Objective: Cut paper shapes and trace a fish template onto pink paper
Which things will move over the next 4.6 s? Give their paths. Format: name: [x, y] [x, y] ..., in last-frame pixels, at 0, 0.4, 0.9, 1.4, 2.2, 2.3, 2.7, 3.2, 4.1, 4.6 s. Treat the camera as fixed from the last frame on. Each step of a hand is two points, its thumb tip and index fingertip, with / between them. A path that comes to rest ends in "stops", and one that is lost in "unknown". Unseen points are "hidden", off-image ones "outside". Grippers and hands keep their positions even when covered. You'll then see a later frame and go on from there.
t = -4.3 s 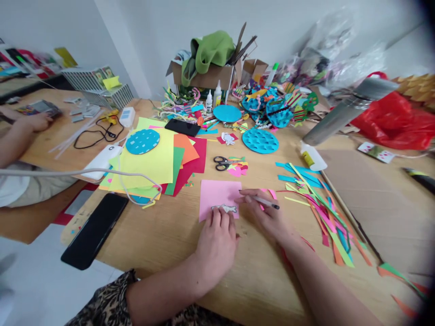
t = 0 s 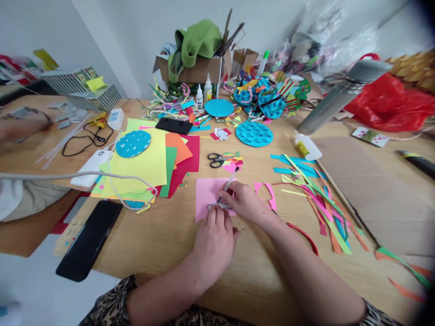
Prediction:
clear pen with black ends: [228, 184] [227, 184] [228, 183] [232, 186] [237, 185] [237, 185] [237, 186] [239, 188] [246, 205] [247, 206]
right hand: [221, 192]/[222, 198] [221, 190]/[224, 197] [222, 190]/[224, 196] [224, 192]/[225, 197] [228, 191]/[228, 198] [228, 191]/[228, 198] [228, 191]/[228, 199] [228, 194]/[228, 200] [230, 203]/[230, 206] [231, 203]/[232, 207]

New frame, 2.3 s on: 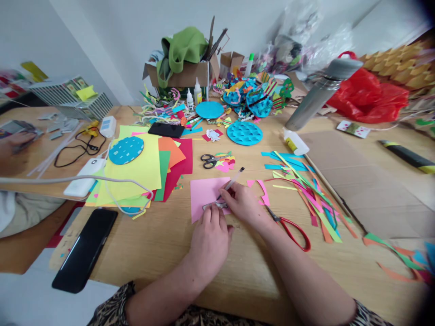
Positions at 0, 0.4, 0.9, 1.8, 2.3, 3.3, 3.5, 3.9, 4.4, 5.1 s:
clear pen with black ends: [230, 184] [230, 185] [232, 186] [239, 203] [240, 204] [239, 201] [237, 195] [232, 187] [234, 186] [237, 185]
right hand: [221, 191]/[222, 197] [221, 191]/[222, 198] [222, 193]/[222, 199] [224, 202]/[224, 205] [225, 202]/[226, 206] [223, 201]/[222, 204] [222, 197]/[222, 200] [220, 191]/[222, 201] [222, 190]/[224, 201] [227, 191]/[228, 199]

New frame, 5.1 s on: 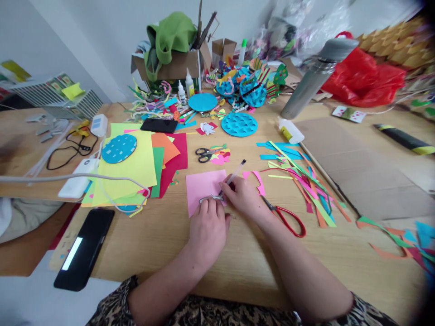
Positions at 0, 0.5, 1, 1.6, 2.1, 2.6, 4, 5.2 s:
clear pen with black ends: [232, 177] [233, 178] [235, 178] [237, 178] [240, 182] [242, 185] [247, 196] [247, 201]
left hand: [226, 216]/[219, 203] [227, 214]/[219, 199] [227, 214]/[220, 198] [227, 213]/[220, 197] [227, 214]/[221, 199] [224, 211]/[222, 200] [218, 209]/[221, 200] [217, 209]/[220, 200]
right hand: [222, 183]/[224, 191] [223, 185]/[224, 191] [224, 185]/[225, 190] [226, 184]/[227, 190] [226, 187]/[229, 190] [226, 188]/[230, 190] [228, 192]/[234, 198] [228, 195]/[233, 202]

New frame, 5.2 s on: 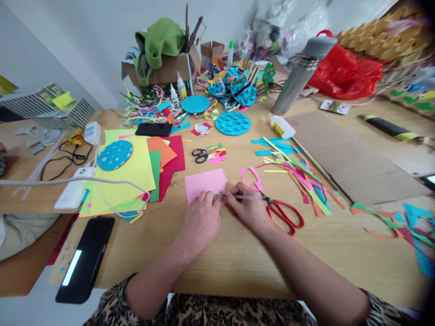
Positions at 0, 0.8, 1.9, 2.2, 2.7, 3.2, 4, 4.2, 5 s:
clear pen with black ends: [246, 197] [247, 196] [244, 203] [244, 199] [213, 179] [205, 180] [203, 181] [202, 183] [199, 187]
left hand: [218, 208]/[220, 198] [216, 207]/[220, 198] [217, 214]/[219, 200] [218, 218]/[217, 203] [220, 218]/[216, 204] [221, 219]/[216, 206] [224, 221]/[219, 212] [225, 223]/[219, 216] [223, 226]/[221, 220]
right hand: [227, 193]/[232, 199] [229, 193]/[232, 199] [225, 193]/[222, 193] [226, 193]/[223, 192] [201, 189]/[203, 193] [198, 191]/[201, 194] [198, 193]/[200, 197] [198, 194]/[199, 198] [197, 197]/[199, 201]

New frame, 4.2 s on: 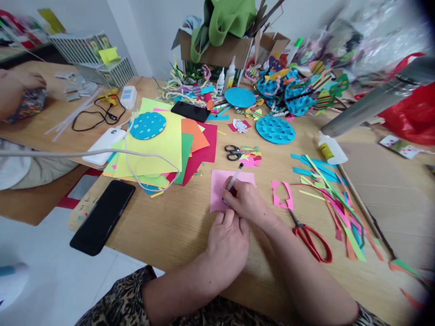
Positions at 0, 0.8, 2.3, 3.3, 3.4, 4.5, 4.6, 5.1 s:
clear pen with black ends: [233, 181] [230, 184] [261, 210] [261, 221] [256, 221] [253, 221] [254, 222] [255, 230]
left hand: [244, 229]/[239, 219] [240, 230]/[239, 224] [238, 205]/[240, 205] [233, 200]/[239, 200] stops
right hand: [225, 191]/[226, 196] [224, 194]/[225, 198] [254, 203]/[244, 199] [241, 216]/[241, 214] [237, 215]/[238, 214] [237, 214]/[238, 215] [238, 215]/[238, 216] [240, 221]/[239, 220]

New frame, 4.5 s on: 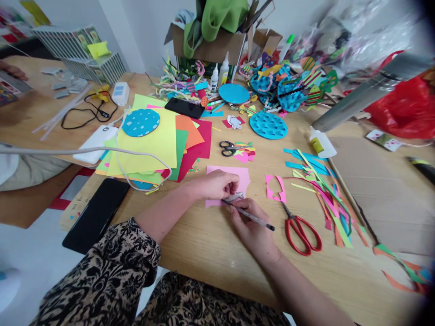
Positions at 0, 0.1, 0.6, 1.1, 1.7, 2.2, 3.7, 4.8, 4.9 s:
clear pen with black ends: [247, 214] [248, 215] [248, 223] [249, 222] [252, 223] [254, 224] [264, 217] stops
right hand: [232, 208]/[232, 209] [233, 209]/[233, 210] [235, 214]/[233, 213] [236, 216]/[233, 214] [238, 214]/[238, 214] [239, 215]/[239, 215] [245, 210]/[248, 214] stops

